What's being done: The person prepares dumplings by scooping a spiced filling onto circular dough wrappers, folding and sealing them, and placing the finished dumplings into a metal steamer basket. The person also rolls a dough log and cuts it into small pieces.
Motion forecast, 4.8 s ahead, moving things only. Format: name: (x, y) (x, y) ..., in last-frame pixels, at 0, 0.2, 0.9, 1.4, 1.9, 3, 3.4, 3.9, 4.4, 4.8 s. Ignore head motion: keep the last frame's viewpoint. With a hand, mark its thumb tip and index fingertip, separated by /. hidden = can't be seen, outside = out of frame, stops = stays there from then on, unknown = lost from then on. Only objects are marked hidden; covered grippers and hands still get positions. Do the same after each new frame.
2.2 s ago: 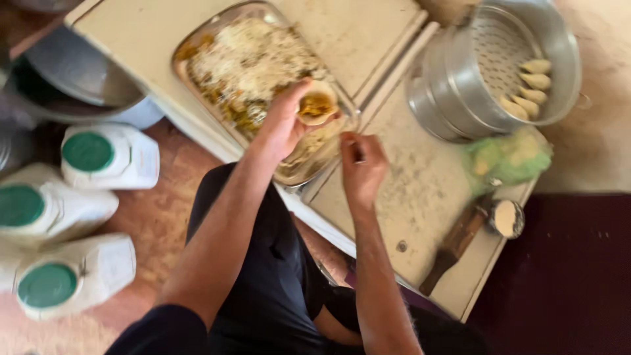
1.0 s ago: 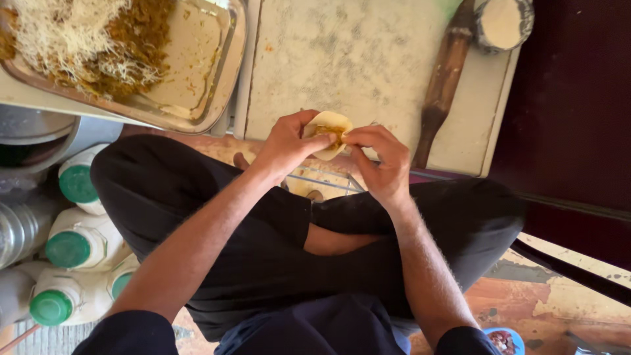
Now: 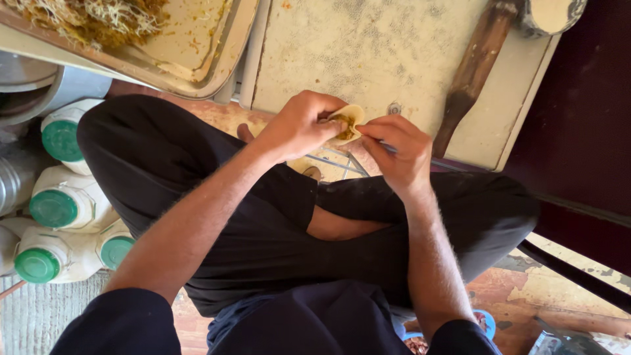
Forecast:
filled dumpling wrapper: (345, 124) (351, 132) (340, 125) (347, 126) (354, 120) (368, 129) (364, 121) (357, 116) (364, 118) (362, 120)
left hand: (344, 129)/(350, 116) (347, 136)/(362, 114) (337, 127)/(355, 102) (348, 121)/(353, 93) (349, 93)/(354, 93) (345, 103)/(368, 118) (333, 93)/(369, 111) (337, 94)/(365, 111) (339, 94)/(364, 96) (353, 109)/(365, 98)
right hand: (365, 138)/(366, 125) (358, 142)/(364, 127) (353, 135)/(356, 125) (344, 139)/(355, 120) (367, 125)/(369, 116) (362, 123)/(369, 115) (356, 124)/(362, 117) (347, 120)/(360, 101) (343, 128)/(367, 104) (349, 135)/(364, 110)

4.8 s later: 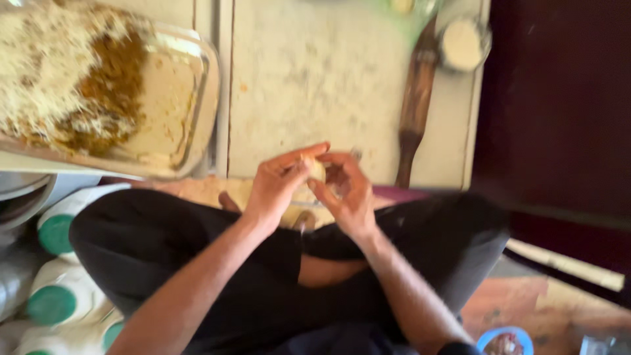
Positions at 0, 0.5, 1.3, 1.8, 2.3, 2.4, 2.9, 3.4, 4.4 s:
filled dumpling wrapper: (314, 169) outside outside outside hidden hidden hidden hidden hidden
steel tray of filling: (99, 89) (99, 89) (99, 89) (99, 89) (99, 89) (99, 89) (107, 98) (119, 108) (98, 77)
left hand: (311, 159)/(322, 146) (281, 127)/(307, 121) (274, 121)/(295, 114) (329, 160)/(332, 155) (203, 145)/(232, 117) (225, 143)/(236, 125) (213, 142)/(211, 137) (152, 132)/(162, 117) (350, 258)/(343, 245)
right hand: (314, 180)/(322, 157) (391, 19)/outside outside (306, 132)/(285, 106) (320, 231)/(316, 209) (339, 234)/(335, 214) (348, 266)/(337, 253) (362, 304)/(352, 287) (403, 227)/(365, 204)

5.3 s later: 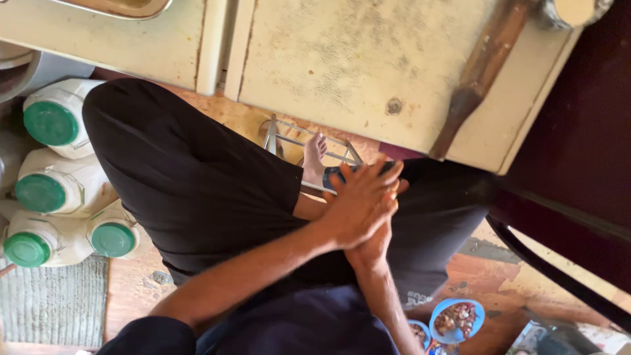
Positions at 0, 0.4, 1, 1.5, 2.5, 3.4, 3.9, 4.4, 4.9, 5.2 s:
dough log: outside outside outside outside outside outside outside outside (362, 13) outside
left hand: (402, 206)/(409, 179) (399, 228)/(398, 185) (329, 140)/(335, 158) (321, 167)/(329, 168) (305, 165)/(329, 156) (326, 144)/(330, 147) (334, 140)/(339, 142) (330, 141)/(335, 142) (331, 140)/(336, 139) (327, 156)/(328, 156)
right hand: (398, 197)/(381, 166) (413, 184)/(378, 183) (346, 171)/(340, 163) (307, 197)/(306, 179) (338, 177)/(316, 157) outside outside outside (369, 47)/outside outside

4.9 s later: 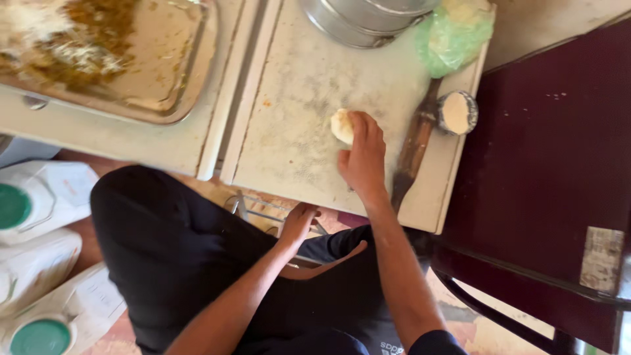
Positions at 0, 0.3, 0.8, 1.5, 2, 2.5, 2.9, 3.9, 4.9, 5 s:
dough log: (344, 125) (345, 93) (328, 142) (331, 117) (331, 145) (328, 133) (334, 152) (326, 142) (334, 176) (339, 180)
left hand: (313, 208)/(316, 207) (317, 221)/(317, 221) (327, 228)/(327, 192) (353, 133)/(335, 103) (351, 152)/(339, 114) (345, 150)/(325, 104) (346, 159)/(327, 118) (314, 128)/(294, 86) (267, 192)/(287, 168) (273, 189)/(304, 173)
right hand: (346, 142)/(349, 112) (335, 87)/(350, 83) (356, 146)/(354, 125) (333, 110)/(346, 84) (329, 142)/(349, 118) (329, 137)/(340, 109) (332, 140)/(351, 116) (339, 123)/(362, 95) (290, 184)/(291, 176) (294, 187)/(292, 184)

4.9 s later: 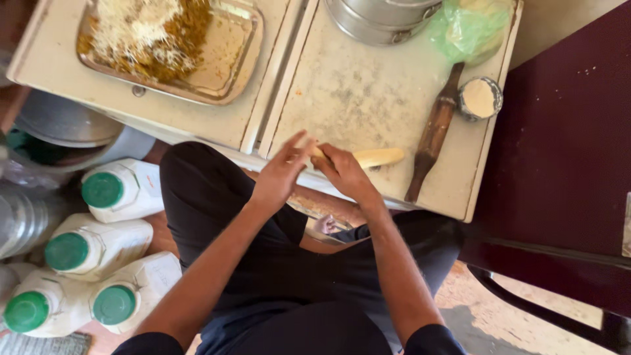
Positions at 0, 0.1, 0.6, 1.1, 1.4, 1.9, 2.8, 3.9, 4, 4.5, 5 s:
dough log: (357, 158) (362, 161) (370, 161) (363, 164) (368, 162) (385, 155) (376, 160) (380, 124) (382, 127) (364, 150) (369, 162)
small dough piece: hidden hidden (296, 176) (338, 94) (352, 57) stops
small dough piece: hidden hidden hidden hidden hidden (297, 132) (334, 57) stops
left hand: (299, 169)/(314, 144) (305, 168)/(328, 150) (300, 175)/(301, 182) (313, 118)/(314, 92) (312, 167)/(336, 156) (304, 135)/(310, 135) (317, 173)/(316, 171) (322, 58)/(323, 45) (309, 74)/(312, 62) (298, 156)/(304, 136) (319, 164)/(323, 154)
right hand: (318, 161)/(319, 157) (321, 164)/(320, 163) (312, 176)/(319, 160) (327, 170)/(329, 167) (332, 169)/(330, 172) (346, 155)/(345, 143) (332, 173)/(332, 175) (342, 82)/(374, 62) (334, 94)/(365, 70) (331, 160)/(334, 147) (331, 161)/(331, 156)

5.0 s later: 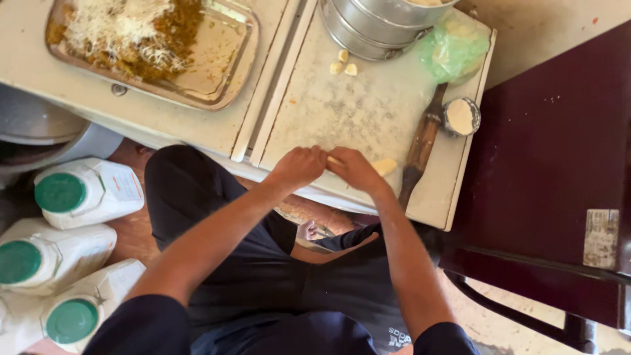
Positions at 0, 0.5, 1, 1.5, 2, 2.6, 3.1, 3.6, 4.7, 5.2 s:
dough log: (363, 166) (361, 172) (376, 139) (361, 160) (371, 167) (371, 173) (365, 153) (346, 165) (356, 169) (382, 154)
small dough piece: hidden (302, 119) (335, 66) stops
small dough piece: hidden hidden hidden hidden hidden (377, 86) (393, 93) stops
small dough piece: hidden hidden hidden hidden hidden hidden hidden hidden (301, 94) (350, 88)
left hand: (313, 165)/(317, 156) (305, 131)/(306, 128) (296, 99)/(295, 76) (304, 162)/(313, 137) (323, 168)/(325, 162) (305, 115)/(312, 103) (282, 89)/(292, 80) (311, 164)/(321, 142) (287, 91)/(288, 75) (282, 104)/(281, 91)
right hand: (327, 163)/(326, 158) (321, 174)/(325, 155) (337, 90)/(374, 73) (327, 166)/(330, 155) (333, 169)/(334, 162) (313, 150)/(340, 131) (315, 124)/(352, 105) (296, 156)/(295, 150) (308, 143)/(341, 122) (337, 112)/(381, 97)

